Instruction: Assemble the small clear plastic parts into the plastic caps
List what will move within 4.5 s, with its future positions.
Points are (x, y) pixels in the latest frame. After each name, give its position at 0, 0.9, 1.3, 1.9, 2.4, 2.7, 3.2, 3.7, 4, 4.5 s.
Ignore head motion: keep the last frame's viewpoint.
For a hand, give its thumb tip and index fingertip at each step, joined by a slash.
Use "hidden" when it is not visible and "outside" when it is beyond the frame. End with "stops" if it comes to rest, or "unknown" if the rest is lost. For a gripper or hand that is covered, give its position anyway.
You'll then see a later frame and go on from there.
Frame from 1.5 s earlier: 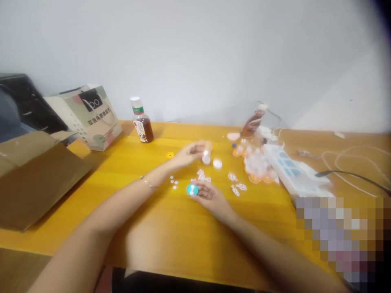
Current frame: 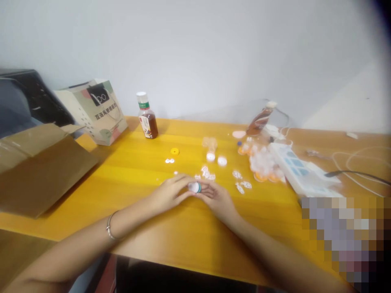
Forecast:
white round plastic cap: (194, 187) (195, 191) (190, 193) (189, 197) stops
small printed plastic piece: (239, 188) (239, 188) (239, 188) (225, 185) (213, 182) (206, 180) (200, 176) (199, 173) (197, 174) (196, 176)
small printed plastic piece: (197, 177) (197, 177) (197, 177) (197, 177) (197, 177) (198, 178) (196, 176) (192, 171) (194, 174) (195, 176)
left hand: (193, 193)/(198, 183) (192, 194)/(197, 187) (193, 202)/(199, 188) (192, 207)/(196, 192) (196, 181)/(200, 175) (198, 181)/(201, 180) (193, 180)/(193, 181) (191, 168)/(193, 165) (193, 173)/(199, 169) (192, 173)/(199, 172)
right hand: (196, 194)/(196, 182) (196, 196)/(196, 189) (192, 199)/(195, 189) (225, 179)/(232, 181) (225, 180)/(226, 182) (208, 178)/(212, 176) (202, 171)/(207, 171) (200, 178)/(200, 177) (196, 180)/(196, 178) (197, 180)/(195, 178)

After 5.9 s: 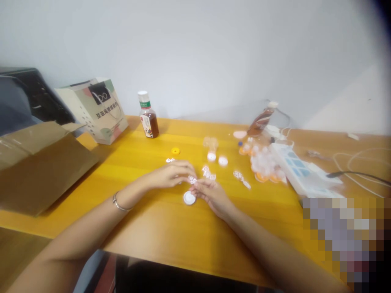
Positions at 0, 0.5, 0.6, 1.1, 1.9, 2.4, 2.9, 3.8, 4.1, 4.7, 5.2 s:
small printed plastic piece: (193, 181) (194, 177) (195, 177) (194, 178) (194, 184) (194, 181) (197, 178) (197, 175) stops
small printed plastic piece: (192, 180) (194, 176) (194, 176) (194, 177) (194, 184) (195, 182) (197, 178) (197, 175) stops
small printed plastic piece: hidden hidden hidden hidden hidden hidden (187, 166) (190, 176) stops
left hand: (190, 179)/(198, 180) (192, 180)/(201, 174) (193, 177)/(199, 168) (195, 177)/(198, 177) (205, 173)/(217, 166) (200, 175)/(202, 175) (190, 167)/(189, 167) (192, 180)/(190, 179) (193, 180)/(192, 180) (195, 182)/(199, 176) (192, 181)/(194, 174)
right hand: (195, 183)/(194, 185) (198, 179)/(195, 182) (199, 179)/(195, 181) (199, 179)/(198, 182) (195, 185)/(197, 185) (196, 185)/(198, 184) (199, 180)/(200, 180) (199, 179)/(201, 179) (198, 179)/(201, 180) stops

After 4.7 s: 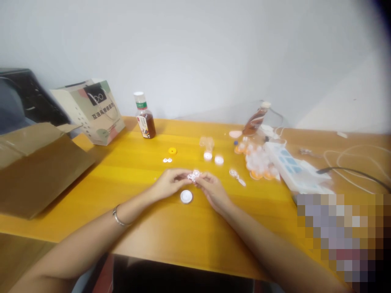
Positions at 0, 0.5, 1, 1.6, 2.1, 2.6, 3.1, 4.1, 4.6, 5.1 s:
white round plastic cap: (186, 196) (186, 196) (186, 196) (186, 196) (186, 196) (186, 196) (185, 197) (188, 191) (188, 191) (191, 181)
small printed plastic piece: (195, 174) (196, 173) (190, 176) (190, 176) (190, 175) (192, 176) (186, 174) (188, 187) (188, 188) (191, 179)
small printed plastic piece: (195, 174) (196, 173) (190, 176) (190, 176) (190, 175) (192, 176) (186, 174) hidden hidden hidden
left hand: (191, 181)/(195, 174) (188, 180)/(190, 173) (188, 180)/(193, 174) (188, 181)/(193, 176) (188, 181)/(191, 171) (190, 176)/(192, 173) (187, 173)/(188, 166) (188, 188)/(191, 188) (188, 189)/(190, 189) (190, 170)/(194, 160)
right hand: (195, 178)/(200, 179) (196, 177)/(200, 177) (193, 180)/(190, 176) (194, 180)/(190, 176) (194, 181)/(192, 175) (195, 179)/(193, 177) (185, 196)/(189, 181) (187, 195)/(190, 191) (186, 197)/(189, 192) (187, 187)/(189, 178)

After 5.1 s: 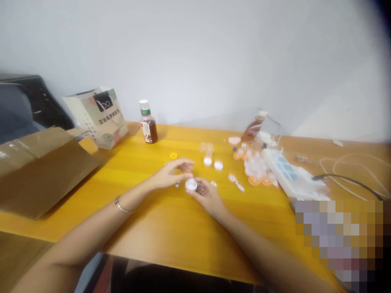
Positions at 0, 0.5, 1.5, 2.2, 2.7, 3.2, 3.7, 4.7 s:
clear plastic dome: (203, 147) (205, 147) (192, 176) (193, 178) (191, 180) (189, 181) stops
left hand: (191, 174)/(194, 164) (206, 147)/(208, 143) (192, 178)/(194, 169) (190, 178)/(198, 172) (189, 176)/(192, 169) (186, 181)/(194, 172) (186, 179)/(192, 172) (190, 177)/(193, 177)
right hand: (188, 191)/(190, 182) (189, 190)/(190, 179) (191, 187)/(190, 185) (195, 186)/(191, 191) (190, 189)/(189, 190) (188, 190)/(187, 192) (189, 190)/(187, 191) (190, 189)/(190, 195)

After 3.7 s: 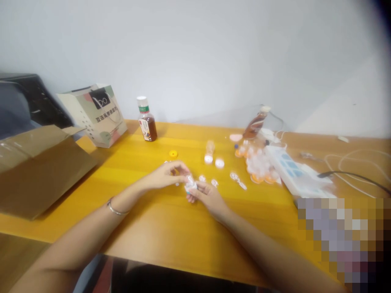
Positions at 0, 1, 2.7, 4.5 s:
white round plastic cap: (191, 188) (191, 189) (196, 179) hidden
clear plastic dome: (189, 181) (191, 182) (195, 174) hidden
left hand: (186, 178)/(192, 171) (190, 176)/(193, 176) (201, 183)/(200, 185) (200, 215)/(199, 212)
right hand: (189, 189)/(188, 190) (190, 188)/(190, 194) (202, 183)/(192, 188) (242, 154)/(246, 150)

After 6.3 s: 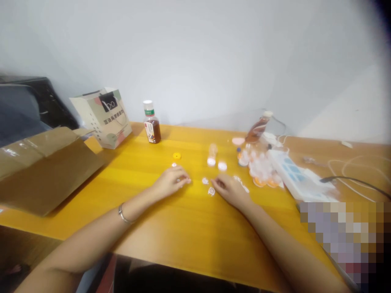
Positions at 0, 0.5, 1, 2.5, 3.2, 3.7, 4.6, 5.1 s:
small white disc: (189, 181) (193, 193) (193, 193) hidden hidden hidden hidden hidden
orange-yellow plastic disc: (177, 155) (177, 155) (178, 153) (194, 193) stops
left hand: (188, 179)/(189, 179) (186, 169)/(185, 167) (181, 157)/(178, 154) (177, 183)/(178, 183) (195, 191)/(198, 190) (193, 191)/(196, 191) (191, 192)/(196, 191) (190, 196)/(196, 193)
right hand: (213, 181)/(218, 188) (213, 182)/(218, 188) (214, 181)/(219, 188) (204, 185)/(205, 189) (198, 189)/(197, 192) (200, 192)/(200, 187) (197, 197)/(194, 192) (198, 197)/(194, 193)

